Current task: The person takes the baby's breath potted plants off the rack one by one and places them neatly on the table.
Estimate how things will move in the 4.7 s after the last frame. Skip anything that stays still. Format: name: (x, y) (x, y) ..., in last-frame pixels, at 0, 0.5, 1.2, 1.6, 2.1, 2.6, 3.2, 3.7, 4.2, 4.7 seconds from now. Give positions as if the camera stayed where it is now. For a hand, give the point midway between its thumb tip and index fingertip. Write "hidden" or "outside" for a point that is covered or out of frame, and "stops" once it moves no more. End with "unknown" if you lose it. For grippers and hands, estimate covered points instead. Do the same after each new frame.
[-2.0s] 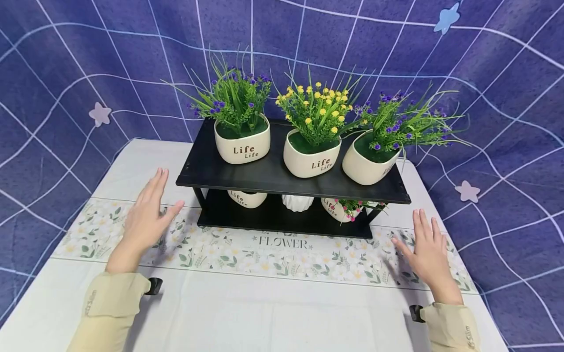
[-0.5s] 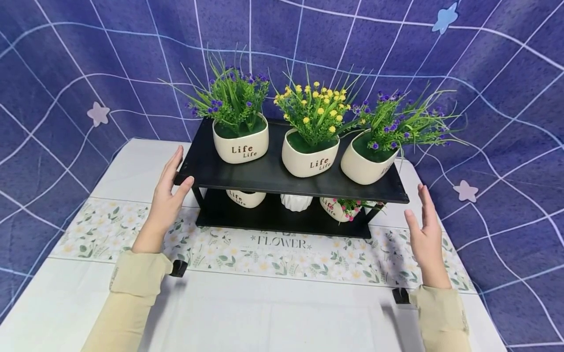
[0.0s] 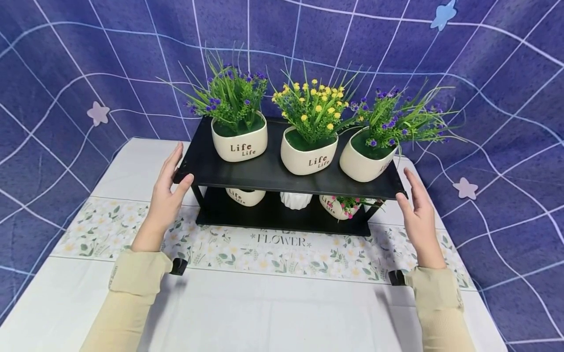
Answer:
purple baby's breath in white pot: (238, 123) (238, 123) (238, 123) (238, 123) (238, 123) (238, 123) (238, 123) (229, 122) (215, 114) (186, 107)
left hand: (181, 159) (177, 149) (202, 128) (209, 126) (216, 125) (219, 125) (220, 129) (213, 127) (197, 119) (172, 115)
right hand: (396, 180) (387, 178) stops

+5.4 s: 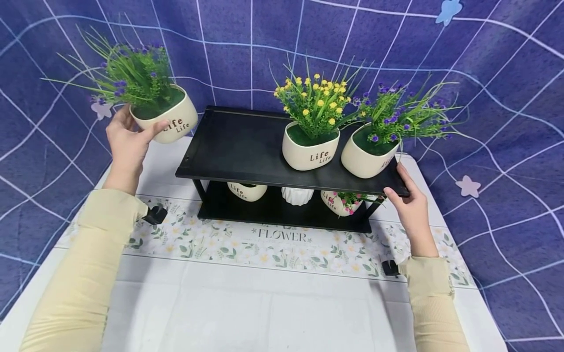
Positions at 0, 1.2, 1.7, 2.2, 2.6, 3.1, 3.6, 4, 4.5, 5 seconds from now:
purple baby's breath in white pot: (158, 101) (157, 136) (161, 152) (168, 163) (167, 164) (166, 162) (164, 157) (166, 155) stops
left hand: (148, 110) (148, 144) (153, 158) (157, 167) (159, 168) (151, 169) (150, 168) (152, 165) (150, 165) (142, 166)

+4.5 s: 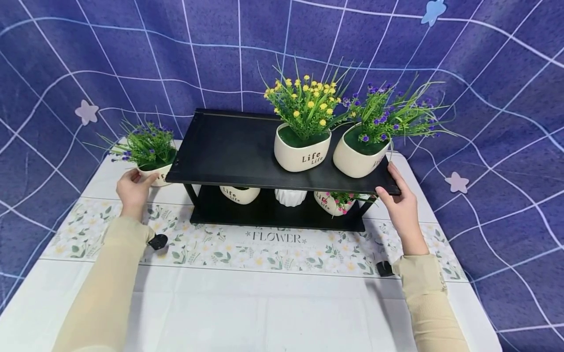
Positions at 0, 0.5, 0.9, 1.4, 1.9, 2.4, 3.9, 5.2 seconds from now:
left hand: (139, 170) (131, 171) (132, 166) (147, 148) (180, 140) (217, 138) (282, 137) (283, 138)

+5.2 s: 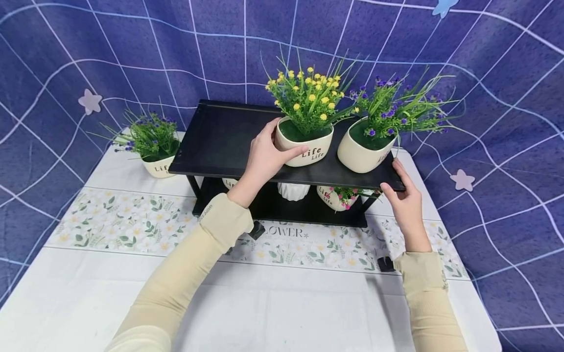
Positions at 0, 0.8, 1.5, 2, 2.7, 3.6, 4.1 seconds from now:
yellow baby's breath in white pot: (305, 123) (284, 119) (266, 116) (242, 115) (208, 117) (167, 126) (140, 122)
left hand: (287, 131) (268, 127) (247, 123) (224, 124) (189, 126) (151, 135) (126, 133)

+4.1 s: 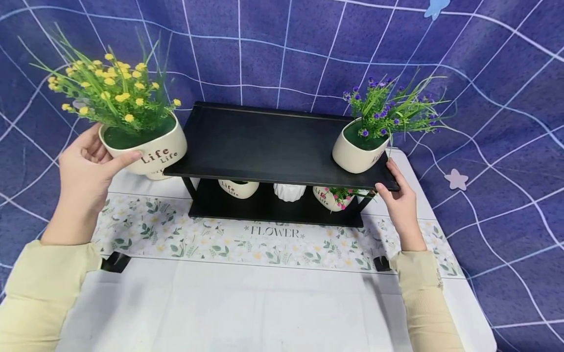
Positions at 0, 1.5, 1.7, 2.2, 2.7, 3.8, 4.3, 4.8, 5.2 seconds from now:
yellow baby's breath in white pot: (135, 124) (144, 167) (148, 171) (158, 177) (159, 179) (158, 173) (158, 169) stops
left hand: (120, 135) (126, 176) (132, 179) (141, 182) (143, 184) (143, 180) (142, 175) (141, 174) (129, 169)

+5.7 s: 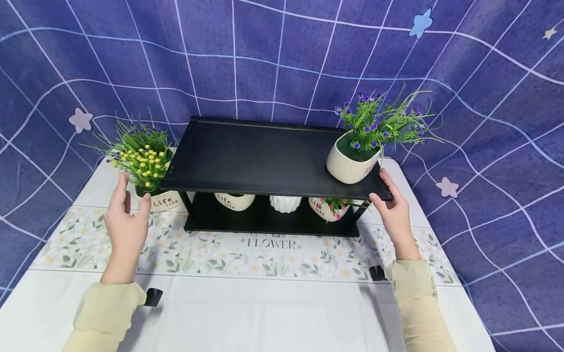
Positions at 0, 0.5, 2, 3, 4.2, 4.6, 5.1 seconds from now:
purple baby's breath in white pot: (360, 145) (360, 145) (360, 145) (361, 145) (359, 148) (357, 150) (347, 151)
left hand: (129, 182) (176, 174) (338, 156) (346, 151) (342, 155) (339, 158) (328, 159)

